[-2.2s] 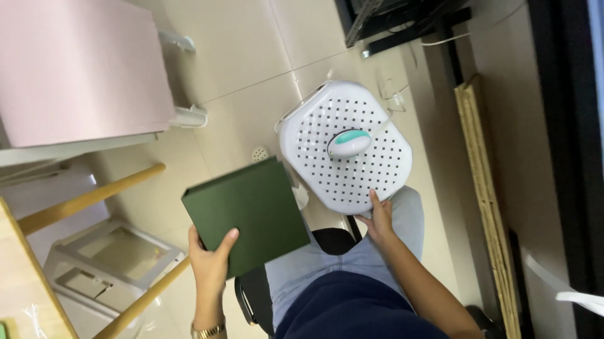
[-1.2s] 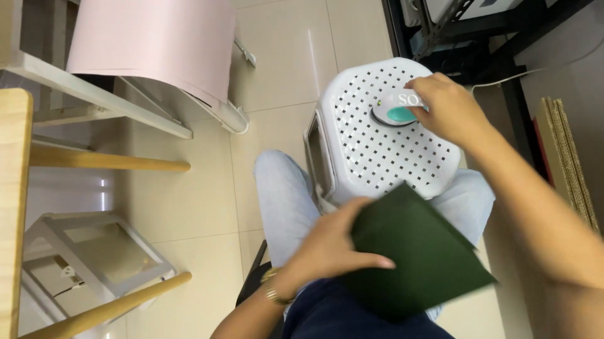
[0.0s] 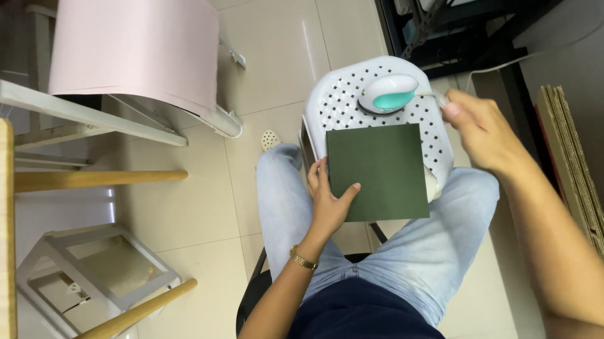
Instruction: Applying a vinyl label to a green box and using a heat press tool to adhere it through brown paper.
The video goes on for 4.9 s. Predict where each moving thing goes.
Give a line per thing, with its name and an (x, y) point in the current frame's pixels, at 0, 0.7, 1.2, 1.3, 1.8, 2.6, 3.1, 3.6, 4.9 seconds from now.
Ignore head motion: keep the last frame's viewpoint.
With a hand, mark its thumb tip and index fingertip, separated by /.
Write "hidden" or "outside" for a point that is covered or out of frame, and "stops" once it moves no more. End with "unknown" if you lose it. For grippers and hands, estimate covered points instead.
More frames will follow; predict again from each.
ANTIGOS vinyl label: (441, 100) (417, 174) (421, 183) (420, 185) (580, 148) (388, 198) (386, 193) (375, 172) (379, 175)
white ribbon: (431, 185) hidden hidden hidden (508, 167) (441, 175) stops
left hand: (356, 186)/(326, 158) (360, 185)/(326, 152) (361, 183)/(328, 152) (361, 183)/(329, 151) (355, 181)/(327, 153) (374, 192)/(366, 164) (365, 201)/(360, 185) (376, 195)/(373, 173) (349, 201)/(338, 180)
right hand: (447, 102)/(458, 125) (422, 184)/(425, 177) (425, 196)/(430, 187) (426, 197)/(430, 187) (543, 161)/(583, 153) (391, 209)/(386, 202) (390, 194)/(399, 196) (389, 171)/(391, 170) (390, 199)/(403, 181)

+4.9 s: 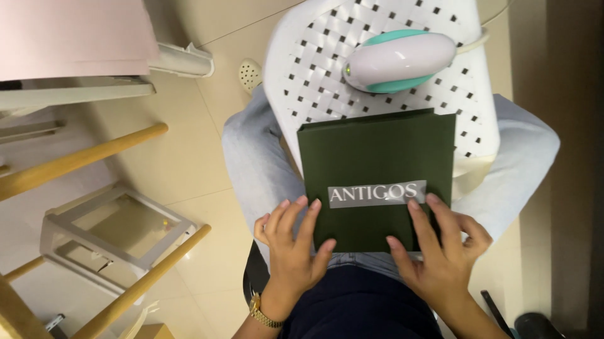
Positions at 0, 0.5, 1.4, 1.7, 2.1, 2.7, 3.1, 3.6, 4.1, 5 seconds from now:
left hand: (332, 240)/(318, 205) (338, 249)/(334, 207) stops

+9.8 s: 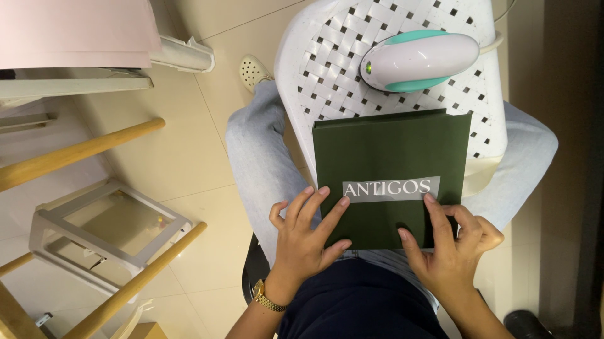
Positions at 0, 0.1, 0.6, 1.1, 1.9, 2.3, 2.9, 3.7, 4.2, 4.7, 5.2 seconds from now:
white ribbon: (480, 170) (480, 170) (480, 170) (480, 170) (480, 170) (480, 170) (480, 170) (565, 255) (336, 242) (320, 199) (324, 196)
left hand: (351, 240)/(345, 201) (351, 240)/(345, 200) (351, 240)/(345, 201) (351, 241)/(347, 201) (342, 202)/(302, 150) (345, 200)/(305, 152) (326, 204)/(297, 166) (579, 303)/(560, 217) (266, 261)/(299, 235) (244, 198)/(262, 189) (249, 188)/(260, 179)
right hand: (402, 225)/(428, 197) (402, 225)/(427, 197) (402, 225)/(428, 197) (401, 225)/(428, 197) (462, 209)/(487, 180) (473, 219)/(494, 201) (475, 218)/(490, 202) (493, 308)/(513, 271) (449, 247)/(454, 227) (412, 230)/(433, 200) (409, 227)/(431, 199)

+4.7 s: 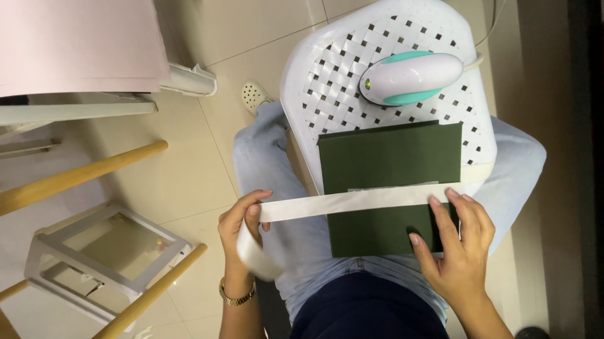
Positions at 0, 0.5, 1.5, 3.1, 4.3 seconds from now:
white ribbon: (326, 204) (329, 203) (331, 203) (583, 208) hidden
left hand: (254, 204)/(270, 196) (257, 196)/(267, 189) (260, 194)/(269, 186) (449, 334)/(462, 312) outside/(481, 300)
right hand: (414, 231)/(432, 201) (411, 229)/(430, 200) (411, 228)/(429, 200) outside outside

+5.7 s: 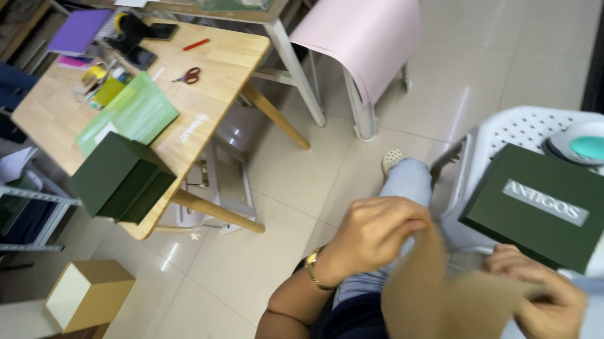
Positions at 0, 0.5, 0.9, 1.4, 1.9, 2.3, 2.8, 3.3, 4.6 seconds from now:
brown paper sheet: (453, 297) (566, 278) (563, 252) (561, 216) (548, 216) (562, 220) (564, 210) (563, 205) (561, 205)
white and teal mini heat press: (580, 144) (580, 144) (580, 144) (580, 144) (580, 144) (580, 144) (580, 144) (580, 144) outside
left hand: (419, 217)/(423, 222) (416, 194)/(414, 209) (439, 168)/(424, 181) (442, 154)/(431, 167) (441, 156)/(430, 168) (510, 211)/(522, 180) (543, 236)/(553, 197) (530, 201)/(539, 178) (520, 202)/(528, 172)

